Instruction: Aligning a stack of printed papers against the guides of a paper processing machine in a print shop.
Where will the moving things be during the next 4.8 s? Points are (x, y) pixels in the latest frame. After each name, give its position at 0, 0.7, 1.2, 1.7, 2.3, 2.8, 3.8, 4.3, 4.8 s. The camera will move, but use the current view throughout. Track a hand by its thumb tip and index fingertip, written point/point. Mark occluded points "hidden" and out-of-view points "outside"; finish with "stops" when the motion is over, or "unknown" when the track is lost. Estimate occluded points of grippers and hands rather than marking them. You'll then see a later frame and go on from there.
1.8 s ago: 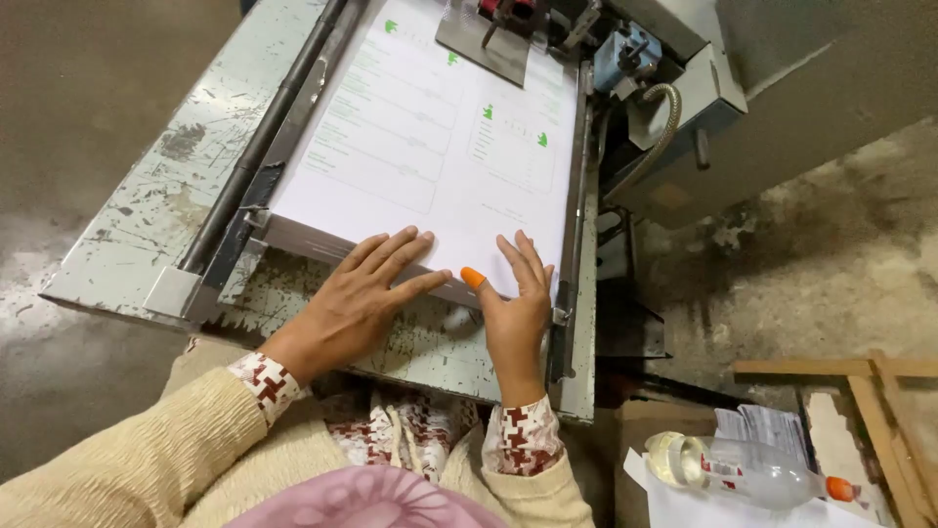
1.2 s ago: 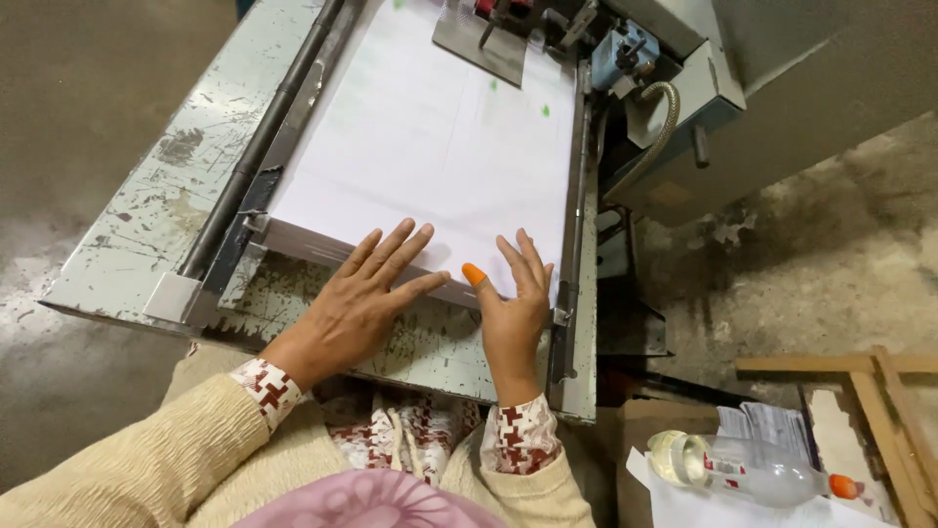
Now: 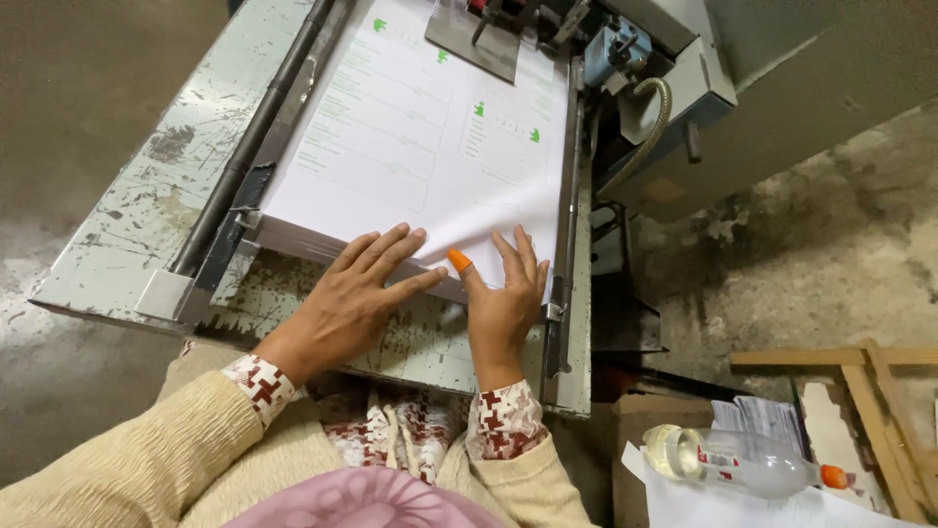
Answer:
stack of white papers with green print: (427, 147) (427, 149) (429, 146) (432, 132) (431, 133) (433, 133) (441, 129) stops
left hand: (381, 295)/(444, 272) (381, 295)/(444, 271) (379, 297)/(442, 271) (378, 302)/(442, 273) (378, 300)/(443, 276) (380, 296)/(447, 273) (388, 302)/(451, 274) (366, 301)/(453, 266) (396, 311)/(461, 267)
right hand: (450, 257)/(492, 236) (454, 265)/(497, 239) (449, 260)/(494, 239) (452, 261)/(494, 238) (456, 268)/(504, 237) (448, 259)/(496, 234) (460, 263)/(501, 238) (533, 319)/(566, 266) (517, 280)/(548, 193)

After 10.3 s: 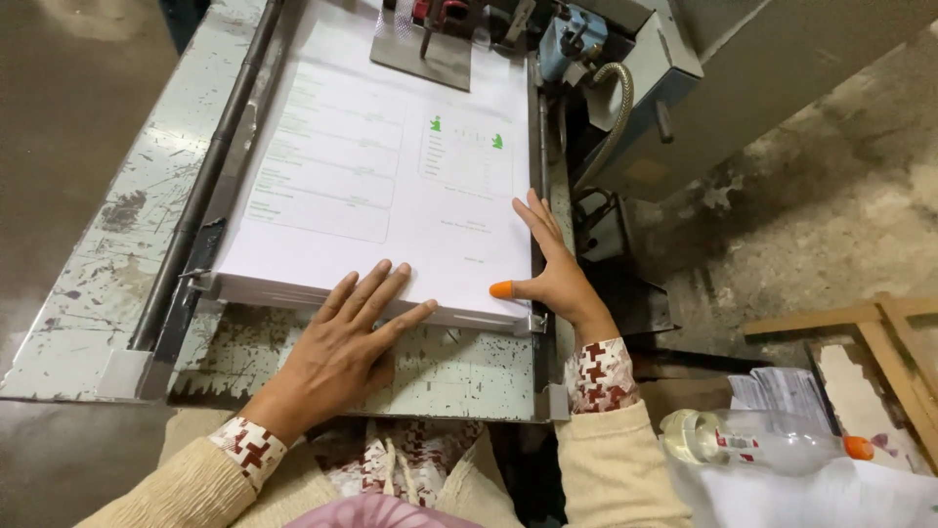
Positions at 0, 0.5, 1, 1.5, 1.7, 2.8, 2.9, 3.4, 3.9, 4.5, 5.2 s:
stack of white papers with green print: (387, 154) (388, 156) (386, 156) (391, 165) (398, 176) (376, 161) (381, 162) stops
left hand: (386, 350)/(432, 299) (390, 351)/(433, 302) (389, 331)/(430, 302) (399, 302)/(391, 284) (396, 286)/(359, 272) (403, 339)/(427, 301) (403, 341)/(427, 301) (408, 353)/(450, 311) (420, 364)/(451, 313) (421, 356)/(437, 301) (419, 358)/(450, 304)
right hand: (492, 289)/(513, 202) (479, 284)/(519, 196) (486, 282)/(519, 204) (427, 274)/(429, 272) (420, 275)/(437, 291) (449, 294)/(454, 270) (500, 297)/(528, 250) (504, 306)/(550, 217) (481, 299)/(545, 215) stops

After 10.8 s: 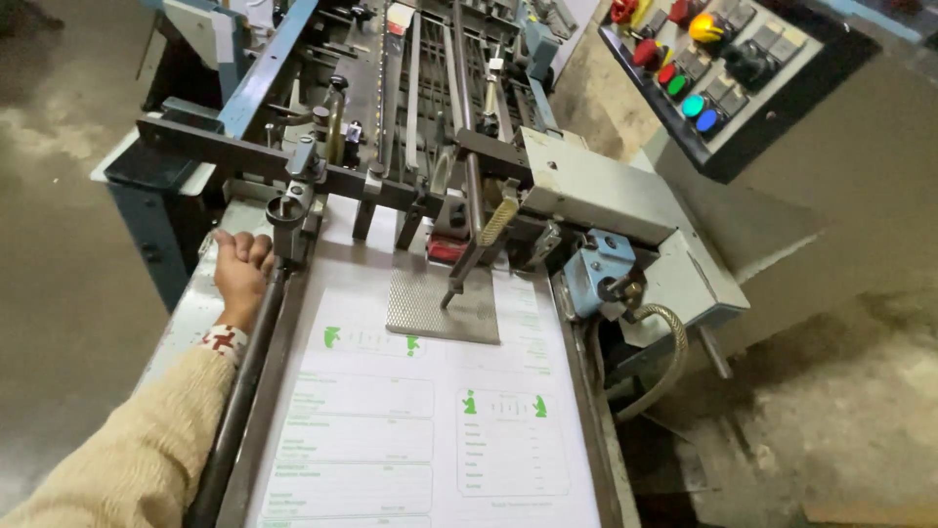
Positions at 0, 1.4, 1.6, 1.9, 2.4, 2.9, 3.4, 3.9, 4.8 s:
stack of white papers with green print: (428, 433) (428, 433) (428, 433) (428, 433) (428, 433) outside outside outside outside
left hand: (205, 229)/(236, 252) (273, 195)/(298, 224) (244, 194)/(269, 225) (257, 198)/(284, 225) (317, 496)/outside outside outside outside outside

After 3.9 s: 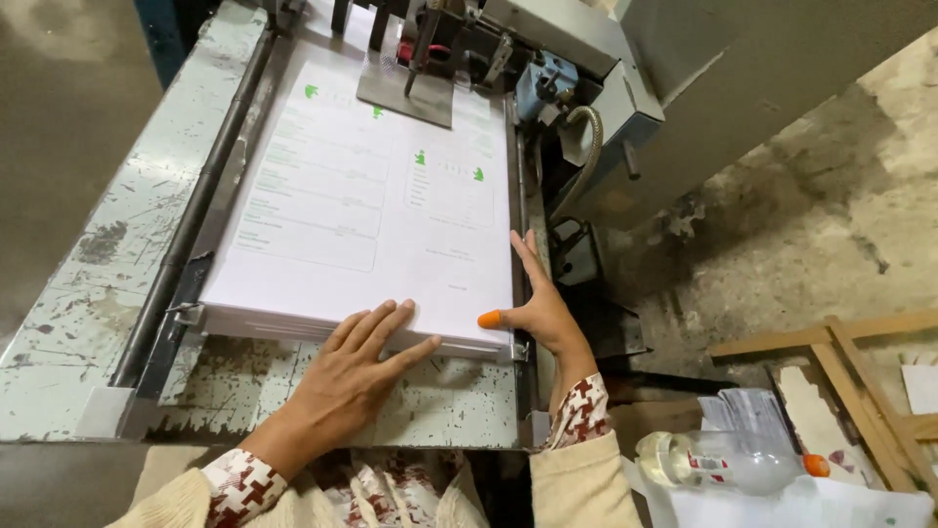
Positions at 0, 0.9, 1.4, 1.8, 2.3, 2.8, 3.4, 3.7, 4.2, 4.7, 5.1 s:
left hand: (386, 376)/(435, 337) (408, 385)/(433, 326) (411, 385)/(443, 335) stops

